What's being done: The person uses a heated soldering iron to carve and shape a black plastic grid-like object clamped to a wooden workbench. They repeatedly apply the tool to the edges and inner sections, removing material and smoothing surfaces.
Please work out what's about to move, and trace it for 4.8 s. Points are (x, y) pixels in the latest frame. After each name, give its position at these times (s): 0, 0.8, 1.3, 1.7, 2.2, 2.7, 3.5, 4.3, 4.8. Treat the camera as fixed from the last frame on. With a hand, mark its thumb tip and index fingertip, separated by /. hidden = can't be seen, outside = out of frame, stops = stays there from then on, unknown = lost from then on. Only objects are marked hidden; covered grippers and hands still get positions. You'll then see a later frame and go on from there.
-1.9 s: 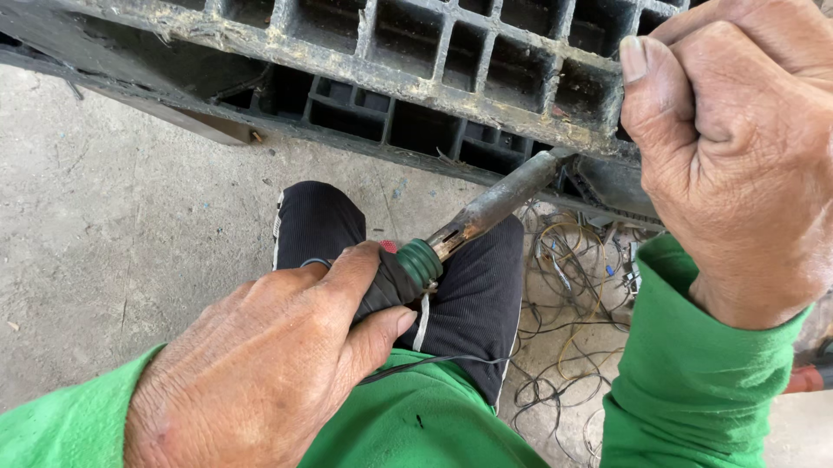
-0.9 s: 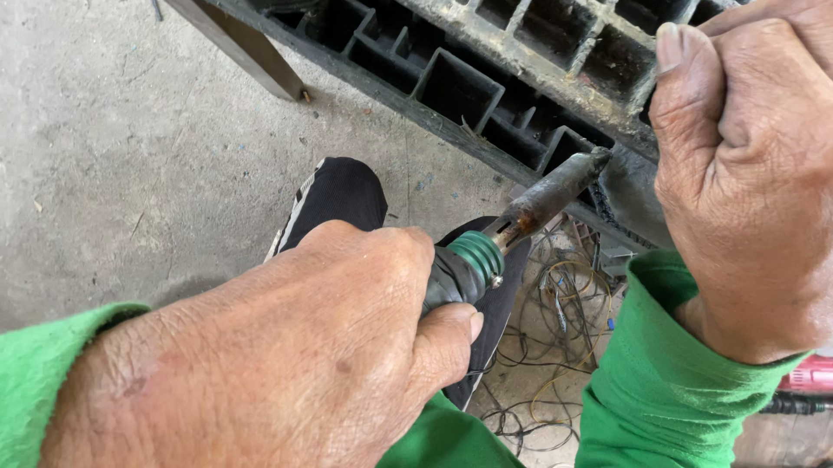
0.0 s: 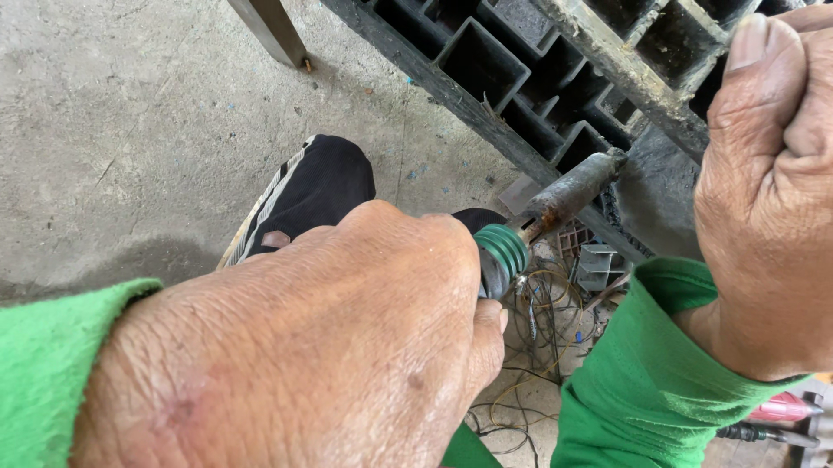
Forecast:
soldering iron with green taped handle: (513, 241) (504, 266) (520, 261) (519, 254) (517, 257) (514, 263) (516, 258) (512, 257) (523, 256)
left hand: (454, 373)/(401, 360) (461, 365)/(386, 362) (492, 373)/(399, 399) (467, 396)/(438, 391) (438, 414)/(408, 415) (484, 441)/(472, 421) (429, 387)/(410, 378) (425, 388)/(390, 382) (470, 386)/(395, 386)
right hand: (725, 112)/(713, 120) (753, 109)/(733, 111) (752, 107)/(727, 106) (752, 105)/(725, 100) (761, 107)/(728, 100) (752, 104)/(725, 96) (747, 109)/(722, 95) (737, 119)/(713, 100) (744, 114)/(719, 95)

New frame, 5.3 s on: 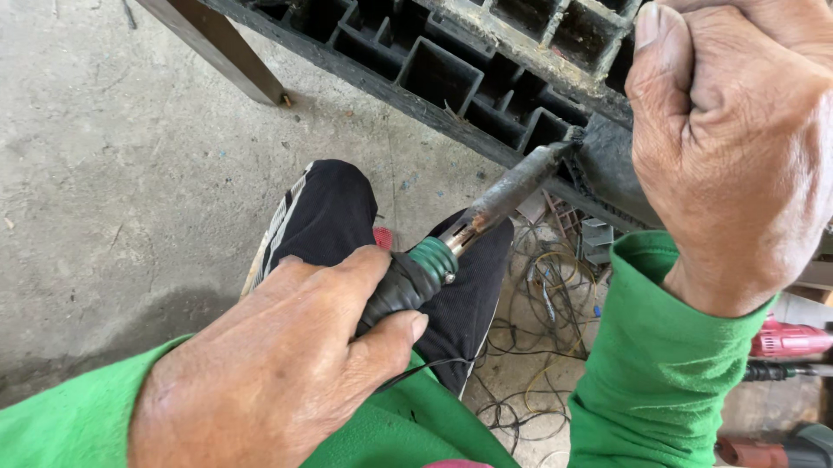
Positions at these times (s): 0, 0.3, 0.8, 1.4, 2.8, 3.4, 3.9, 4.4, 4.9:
soldering iron with green taped handle: (446, 247) (443, 252) (448, 259) (451, 272) (447, 244) (446, 242) (428, 269) (429, 267) (410, 277)
left hand: (419, 366)/(415, 317) (405, 352)/(374, 317) (408, 364)/(380, 322) (422, 363)/(359, 349) (427, 327)/(347, 329) (428, 322)/(351, 316) (412, 343)/(366, 276) (409, 339)/(365, 278) (383, 346)/(364, 304)
right hand: (679, 66)/(662, 35) (695, 63)/(665, 23) (691, 70)/(661, 33) (636, 40)/(648, 95) (666, 60)/(641, 67) (672, 67)/(647, 87) (666, 64)/(647, 85) (666, 66)/(642, 83) (674, 78)/(652, 81)

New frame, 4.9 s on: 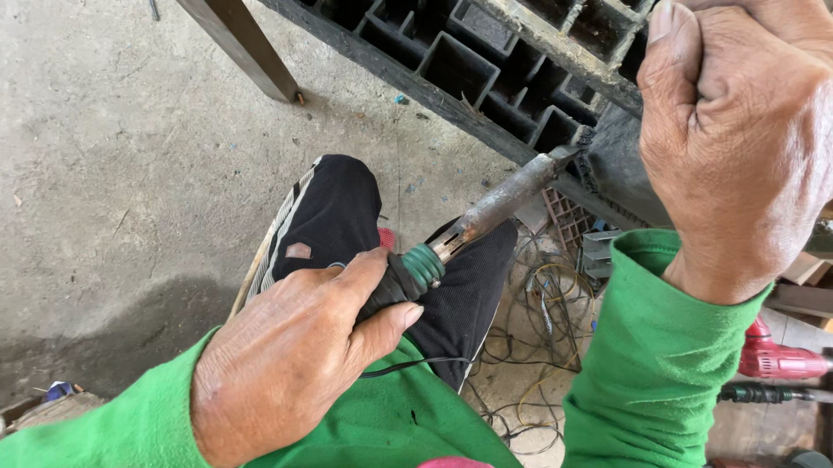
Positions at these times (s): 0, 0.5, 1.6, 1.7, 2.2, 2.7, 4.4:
soldering iron with green taped handle: (436, 254) (446, 251) (413, 202) (412, 170) (454, 127) (454, 115) (459, 129)
left hand: (410, 317)/(388, 279) (421, 315)/(390, 291) (373, 271)/(355, 232) (368, 241)/(353, 216) (414, 196)/(398, 181) (423, 179)/(396, 158) (409, 186)/(412, 113)
right hand: (700, 64)/(678, 68) (697, 64)/(675, 38) (770, 47)/(736, 41) (774, 51)/(737, 46) (773, 49)/(737, 56) (770, 50)/(729, 62) unknown

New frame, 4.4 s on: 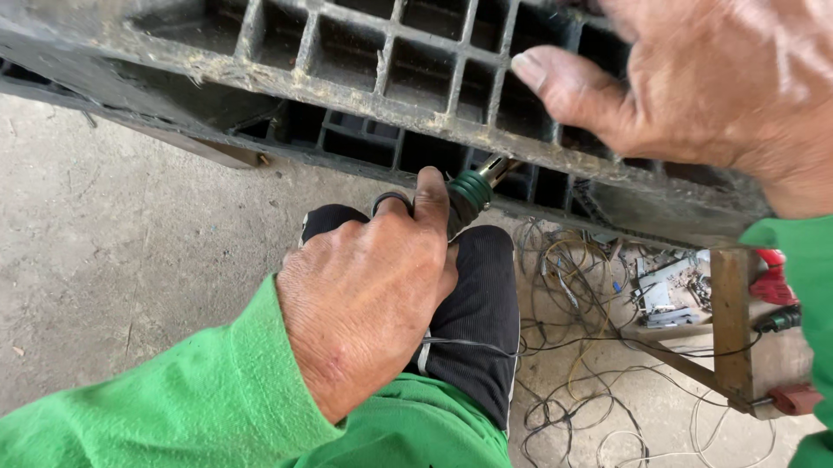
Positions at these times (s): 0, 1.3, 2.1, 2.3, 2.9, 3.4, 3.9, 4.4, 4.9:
left hand: (444, 258)/(420, 179) (433, 260)/(421, 170) (429, 260)/(413, 167) (433, 265)/(414, 170) (406, 249)/(413, 168) (413, 251)/(414, 173) (414, 253)/(415, 173) (409, 251)/(417, 174) (420, 258)/(414, 173)

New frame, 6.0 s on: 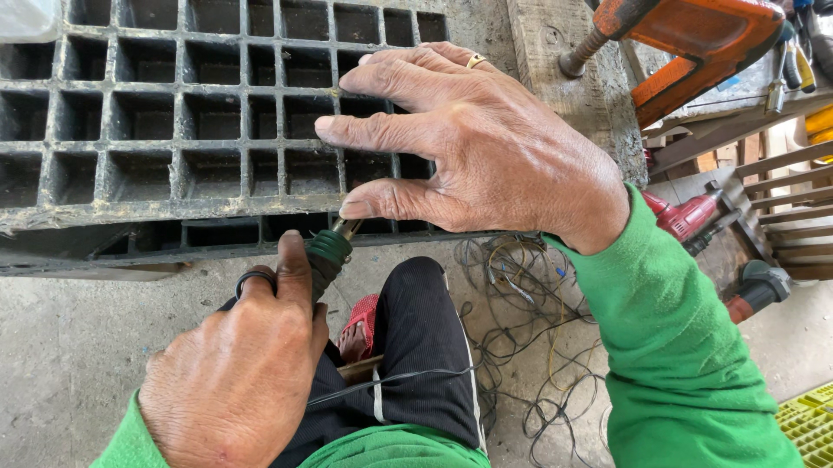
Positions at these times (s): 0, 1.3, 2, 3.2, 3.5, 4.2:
soldering iron with green taped handle: (332, 243) (335, 243) (328, 248) (328, 229) (327, 222) (326, 229)
left hand: (314, 316)/(280, 240) (315, 315)/(281, 238) (322, 324)/(286, 246) (306, 316)/(269, 231) (314, 315)/(271, 241) (314, 311)/(266, 212)
right hand: (357, 220)/(334, 131) (360, 220)/(335, 132) (346, 201)/(325, 124) (358, 192)/(335, 109) (348, 185)/(333, 106) (359, 175)/(341, 112)

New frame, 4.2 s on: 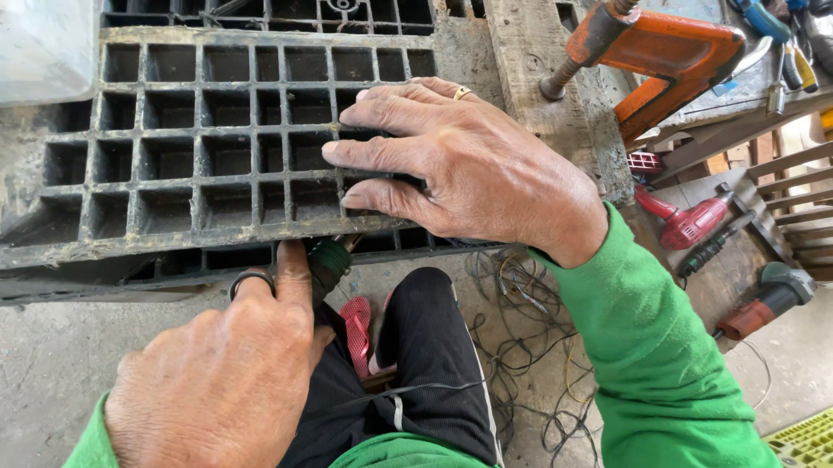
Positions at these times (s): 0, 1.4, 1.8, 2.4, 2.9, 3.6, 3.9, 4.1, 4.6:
soldering iron with green taped handle: (332, 256) (344, 263) (345, 267) (342, 273) (337, 270) (325, 272) (332, 269) (333, 266) (329, 261)
left hand: (323, 336)/(274, 243) (302, 341)/(290, 254) (331, 328)/(300, 256) (322, 332)/(307, 261) (305, 334)/(292, 262) (306, 347)/(278, 264) (312, 342)/(285, 262) (308, 328)/(290, 261) (327, 347)/(274, 258)
right hand: (355, 208)/(336, 151) (314, 168)/(351, 151) (324, 179)/(344, 162) (321, 192)/(344, 174) (342, 168)/(357, 159) (371, 138)/(390, 139) (367, 149)/(384, 144) (349, 147)/(374, 142) (294, 165)/(321, 151)

